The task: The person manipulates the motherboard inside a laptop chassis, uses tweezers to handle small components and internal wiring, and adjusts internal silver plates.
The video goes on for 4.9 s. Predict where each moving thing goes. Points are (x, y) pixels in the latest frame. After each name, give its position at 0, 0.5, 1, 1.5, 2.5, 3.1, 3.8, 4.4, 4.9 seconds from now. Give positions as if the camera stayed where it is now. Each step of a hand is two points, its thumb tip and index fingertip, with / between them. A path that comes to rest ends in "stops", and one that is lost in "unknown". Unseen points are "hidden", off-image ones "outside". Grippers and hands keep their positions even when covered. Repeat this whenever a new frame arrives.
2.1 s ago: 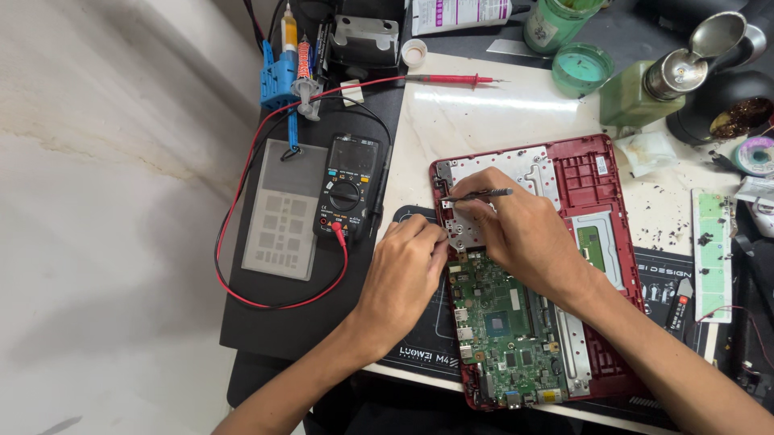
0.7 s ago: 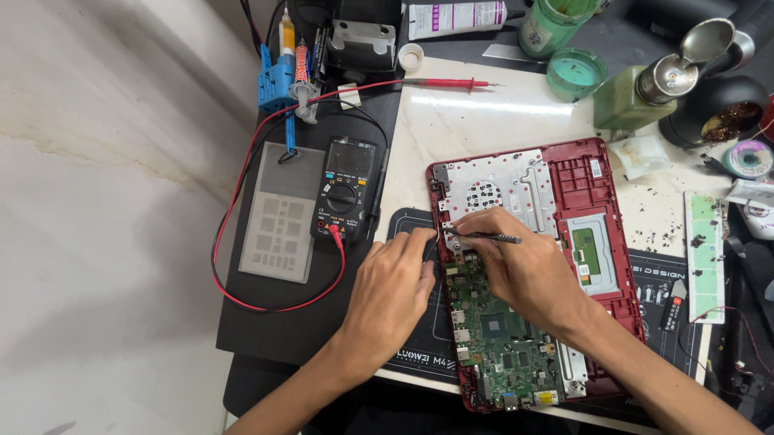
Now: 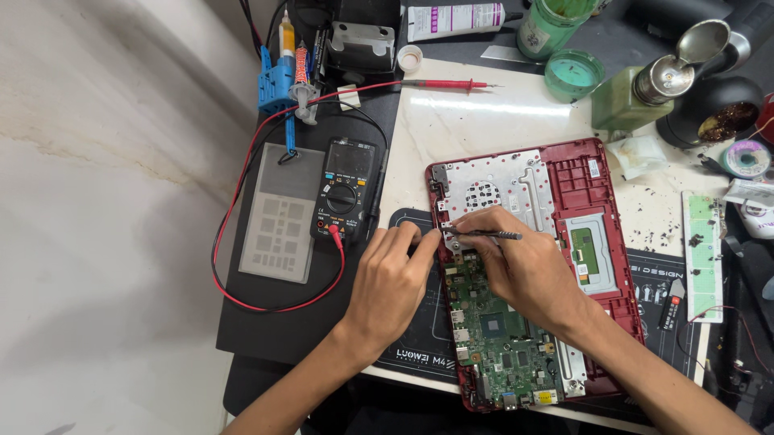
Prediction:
black metal tweezers: (486, 234) (495, 221) (487, 232) (488, 233) (467, 213) stops
right hand: (473, 241)/(466, 225) (486, 229)/(479, 216) (478, 236)/(472, 222) (479, 238)/(473, 225) (461, 227)/(455, 210) stops

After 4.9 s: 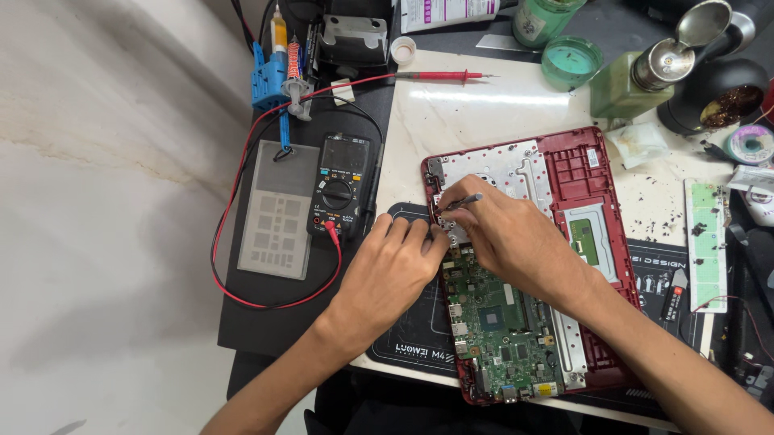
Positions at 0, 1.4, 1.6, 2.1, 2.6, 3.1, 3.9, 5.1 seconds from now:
black metal tweezers: (460, 204) (467, 210) (471, 216) (465, 220) (469, 225) (470, 217) (474, 219) (468, 218)
left hand: (421, 254)/(428, 235) (412, 250)/(430, 232) (411, 250)/(426, 235) (414, 250)/(428, 234) (416, 247)/(424, 235) (406, 248)/(418, 237) (419, 258)/(423, 238) (418, 239)/(423, 214)
right hand: (457, 220)/(453, 198) (461, 221)/(454, 207) (464, 228)/(458, 217) (459, 235)/(461, 222) (459, 236)/(451, 223) (465, 232)/(453, 221) (459, 231)/(462, 220) (459, 233)/(448, 223)

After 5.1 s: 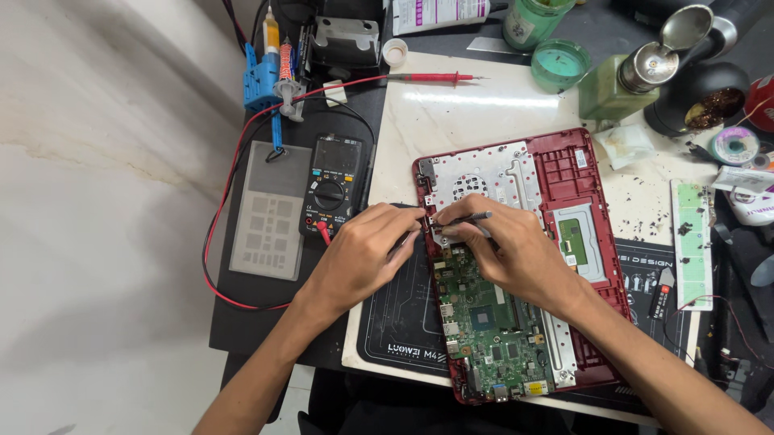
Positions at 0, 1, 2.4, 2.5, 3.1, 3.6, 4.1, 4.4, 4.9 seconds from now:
black metal tweezers: (463, 219) (467, 211) (462, 242) (463, 240) (459, 240) (453, 240) (471, 244) (470, 250) (472, 254)
left hand: (414, 240)/(419, 215) (419, 262)/(433, 244) (417, 265)/(430, 245) (417, 265)/(430, 245) (418, 263)/(429, 248) (422, 270)/(425, 262) (410, 278)/(434, 252) (402, 273)/(432, 252) (402, 269)/(434, 249)
right hand: (454, 234)/(444, 223) (461, 228)/(448, 215) (462, 261)/(468, 240) (463, 258)/(467, 235) (454, 258)/(462, 239) (450, 257)/(460, 239) (460, 267)/(461, 247) (461, 269)/(462, 248) (464, 272)/(462, 250)

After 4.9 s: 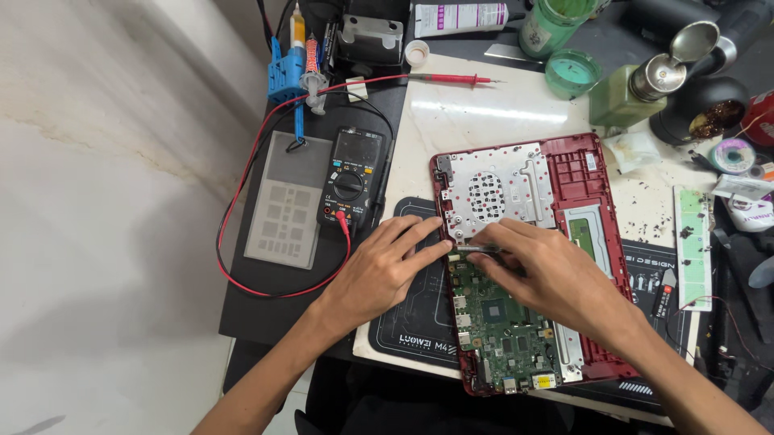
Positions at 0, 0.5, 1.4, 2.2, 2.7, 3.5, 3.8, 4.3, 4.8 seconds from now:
red laptop chassis with motherboard: (535, 265) (535, 265) (547, 269) (540, 288) (548, 280) (554, 263) (546, 251) (545, 253) (550, 247)
black metal tweezers: (484, 249) (513, 230) (656, 294) (668, 303) (685, 303) (588, 395) (572, 375) (562, 374) (597, 346)
left hand: (412, 262)/(445, 242) (409, 271)/(445, 242) (460, 310)/(450, 246) (471, 285)/(468, 238) (503, 310)/(477, 236) (558, 177)/(616, 161) (572, 171)/(610, 169) (581, 177)/(618, 168) (600, 194)/(628, 164)
right hand: (476, 266)/(473, 244) (502, 239)/(496, 226) (644, 293)/(646, 265) (648, 293)/(648, 279) (658, 291)/(663, 274) (551, 393)/(547, 367) (540, 375)/(529, 346) (539, 372)/(520, 345) (581, 351)/(559, 363)

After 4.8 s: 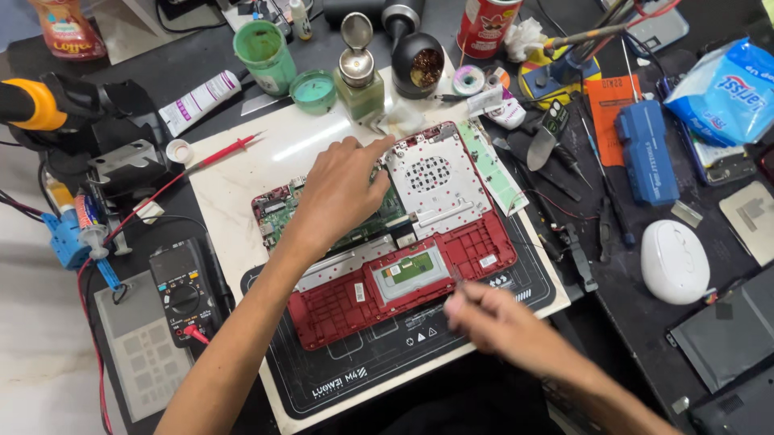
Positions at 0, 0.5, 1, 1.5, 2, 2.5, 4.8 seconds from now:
red laptop chassis with motherboard: (385, 236) (402, 233) stops
black metal tweezers: (463, 290) (636, 222) outside outside outside outside outside
left hand: (381, 176)/(387, 140) (511, 217)/(515, 185) (679, 293)/(687, 261) (728, 258)/(740, 247) (771, 308)/(773, 300) (750, 401)/(737, 390) (644, 285)/(651, 264)
right hand: (451, 305)/(449, 323) (615, 217)/(571, 200) (737, 251)/(715, 225) outside outside outside outside

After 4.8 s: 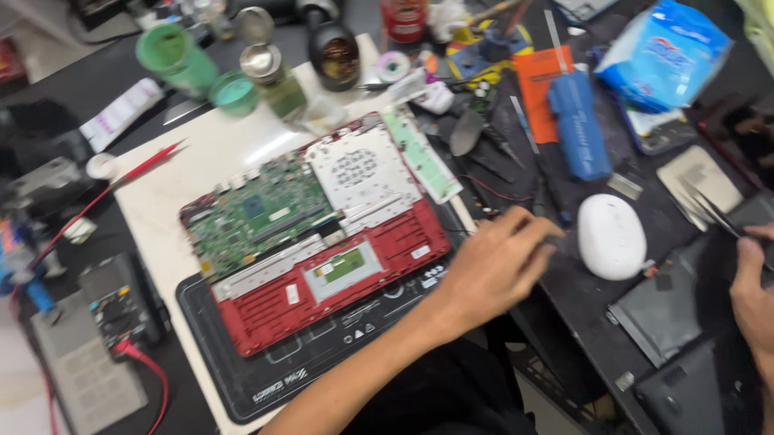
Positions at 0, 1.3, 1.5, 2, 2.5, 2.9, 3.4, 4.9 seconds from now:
black wired laptop speaker: hidden (466, 208) (400, 229) (221, 286) (92, 354) (117, 369) (132, 359) (100, 368)
black wired laptop speaker: (539, 197) (539, 197) (539, 197) (546, 169) (472, 202) (424, 214) (425, 216) (423, 205)
left hand: (546, 257)/(553, 237) (475, 251)/(488, 220) (440, 247)/(437, 228) (297, 283)/(293, 281) (172, 342)/(195, 324) (208, 349)/(214, 340) (226, 343)/(215, 331) (240, 365)/(210, 298)
right hand: (767, 252)/(758, 250) (528, 237)/(530, 211) (528, 238)/(532, 209) (540, 201)/(551, 176) (460, 233)/(463, 206) (421, 245)/(422, 220) (422, 246)/(425, 223) (423, 238)/(427, 212)

